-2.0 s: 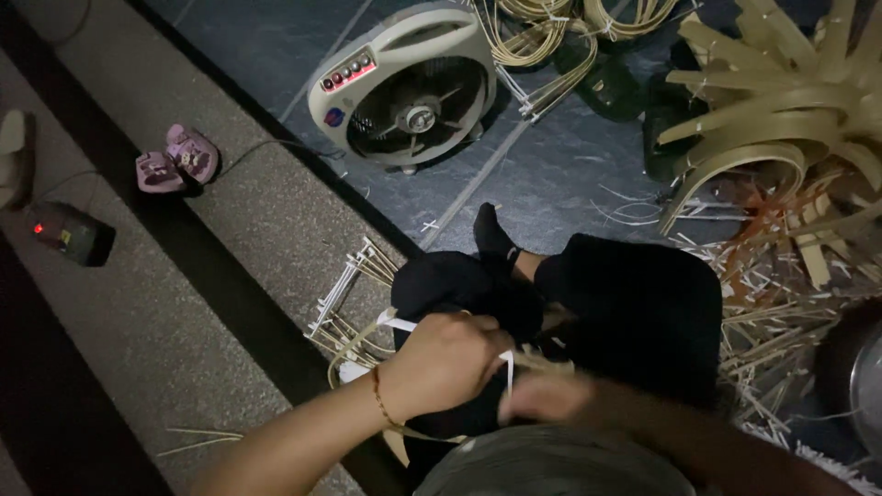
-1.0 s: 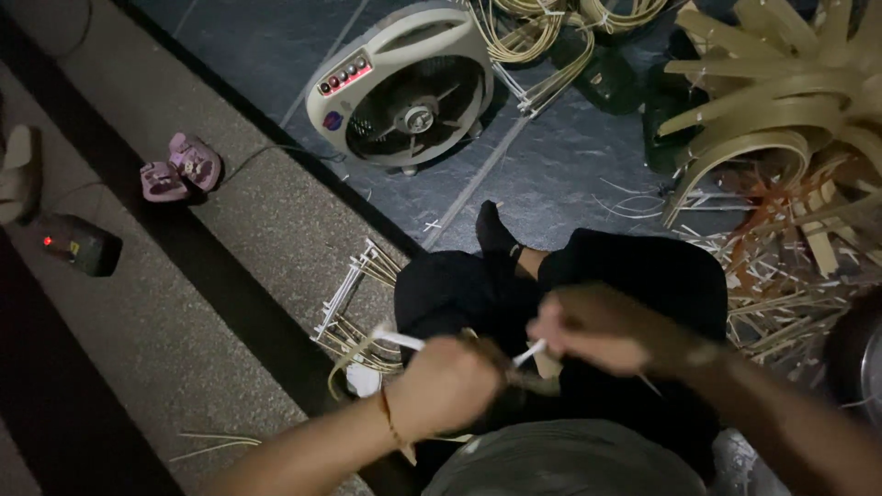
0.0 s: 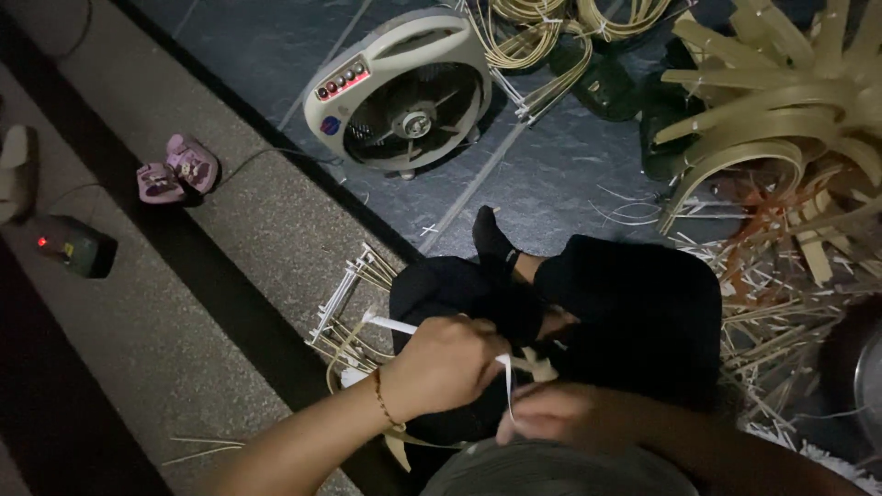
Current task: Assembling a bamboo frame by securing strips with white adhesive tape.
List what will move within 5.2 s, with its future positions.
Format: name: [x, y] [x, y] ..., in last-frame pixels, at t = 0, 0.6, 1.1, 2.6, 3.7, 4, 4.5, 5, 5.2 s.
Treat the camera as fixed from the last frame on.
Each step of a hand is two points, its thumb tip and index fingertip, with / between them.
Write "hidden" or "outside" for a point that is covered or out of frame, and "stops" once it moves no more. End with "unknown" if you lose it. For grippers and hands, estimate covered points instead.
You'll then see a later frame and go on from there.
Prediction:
U-shaped bamboo frame with white crossbar: [386, 365] [383, 369] [388, 364] [382, 363] [275, 317] [360, 332] [461, 372] [458, 377] [448, 372]
white tape strip: [509, 386] [521, 330] [523, 381] [520, 362] [283, 156] [357, 224] [457, 339] [461, 347] [465, 342]
left hand: [501, 368]/[496, 357] [501, 378]/[497, 364] [507, 401]/[512, 386] [503, 359]/[492, 353] [269, 154]/[269, 119] [346, 232]/[353, 209] [471, 311]/[479, 290] [477, 317]/[486, 298] [484, 320]/[494, 300]
right hand: [524, 395]/[512, 404] [538, 360]/[534, 375] [523, 369]/[523, 372] [535, 377]/[538, 389] [506, 393]/[490, 372] [545, 304]/[539, 295] [517, 318]/[505, 298] [511, 324]/[497, 307] [506, 327]/[491, 304]

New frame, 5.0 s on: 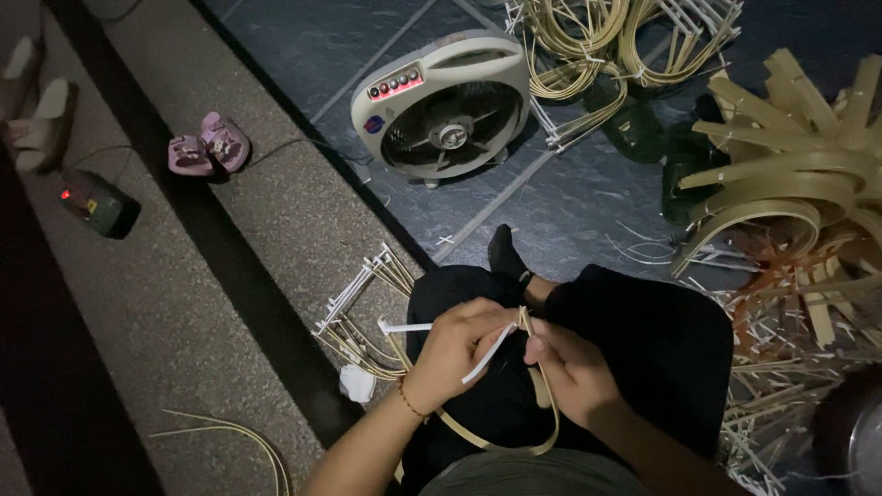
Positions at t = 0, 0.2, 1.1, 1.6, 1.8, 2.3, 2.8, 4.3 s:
U-shaped bamboo frame with white crossbar: [475, 386] [467, 379] [431, 414] [453, 405] [451, 405] [452, 409] [453, 405] [463, 403]
left hand: [509, 330]/[521, 312] [515, 333]/[527, 316] [466, 363]/[471, 378] [522, 368]/[526, 370] [531, 372]/[519, 364] [522, 383]/[528, 377] [524, 363]/[524, 352] [518, 370]/[520, 358]
right hand: [534, 344]/[521, 325] [527, 346]/[516, 322] [485, 403]/[474, 381] [520, 346]/[515, 331] [529, 327]/[527, 326] [528, 326]/[533, 340] [541, 410]/[537, 398] [533, 364]/[528, 362]

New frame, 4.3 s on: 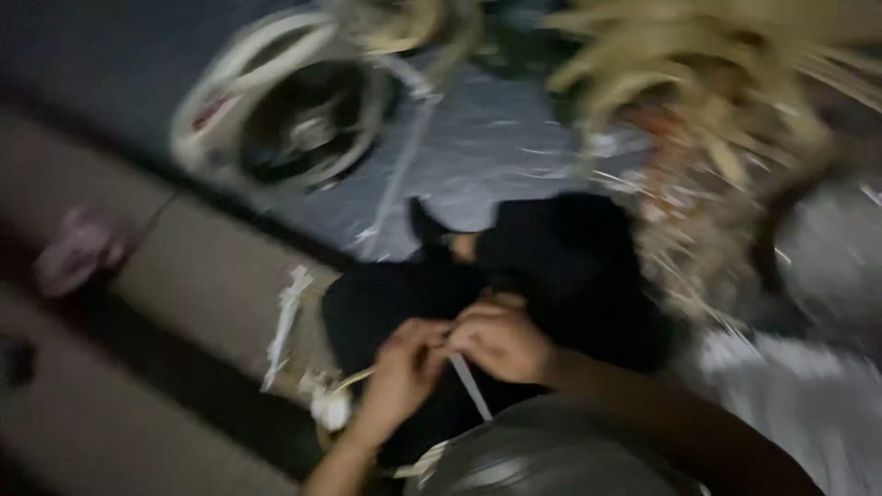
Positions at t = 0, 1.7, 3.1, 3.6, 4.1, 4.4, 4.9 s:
U-shaped bamboo frame with white crossbar: [407, 406] [422, 371] [391, 466] [388, 467] [398, 457] [392, 465] [393, 475]
white tape strip: hidden [616, 189] [484, 360] [487, 329] [520, 324] [515, 328] [536, 387]
small knife with tan handle: hidden hidden hidden [454, 332] [460, 341] [464, 345] [469, 352]
left hand: [449, 351]/[445, 338] [410, 373]/[411, 374] [437, 378]/[437, 371] [445, 380]/[445, 370] [442, 377]/[444, 367] [466, 381]/[450, 373] [488, 407]/[467, 403]
right hand: [461, 339]/[457, 338] [621, 186]/[607, 187] [504, 353]/[489, 349] [477, 367]/[457, 357] [495, 379]/[479, 366] [489, 408]/[475, 394] [482, 367]/[508, 385]

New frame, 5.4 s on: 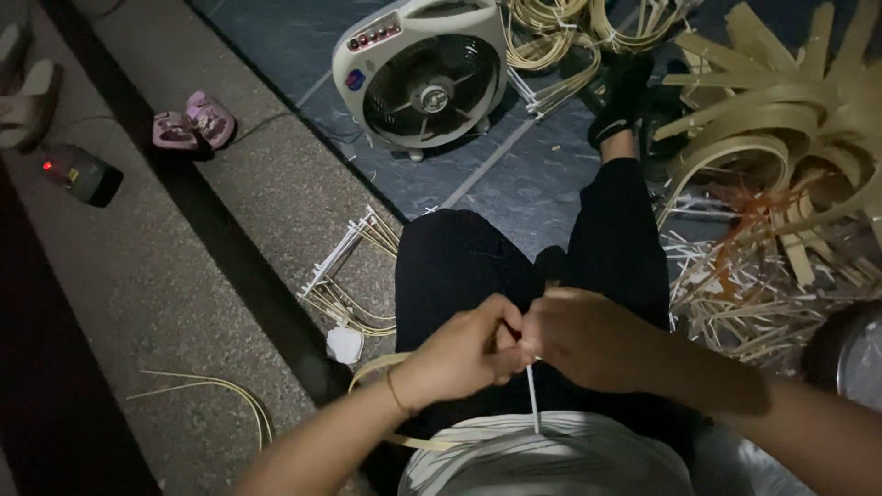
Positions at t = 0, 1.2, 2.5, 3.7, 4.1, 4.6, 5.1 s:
white tape strip: hidden [528, 345] [524, 298] [531, 343] [552, 326] [535, 299] [528, 295]
small knife with tan handle: [551, 288] hidden hidden hidden hidden [553, 295] [536, 350]
left hand: [533, 351]/[516, 337] [524, 362]/[523, 365] [528, 347]/[524, 359] [518, 335]/[521, 317] [524, 329]/[520, 321] [519, 332]/[512, 329] [521, 338]/[513, 334]
right hand: [529, 346]/[542, 346] [552, 349]/[551, 339] [542, 348]/[558, 348] [544, 368]/[524, 350] [547, 347]/[539, 343] [564, 316]/[554, 313] [530, 287]/[524, 307]

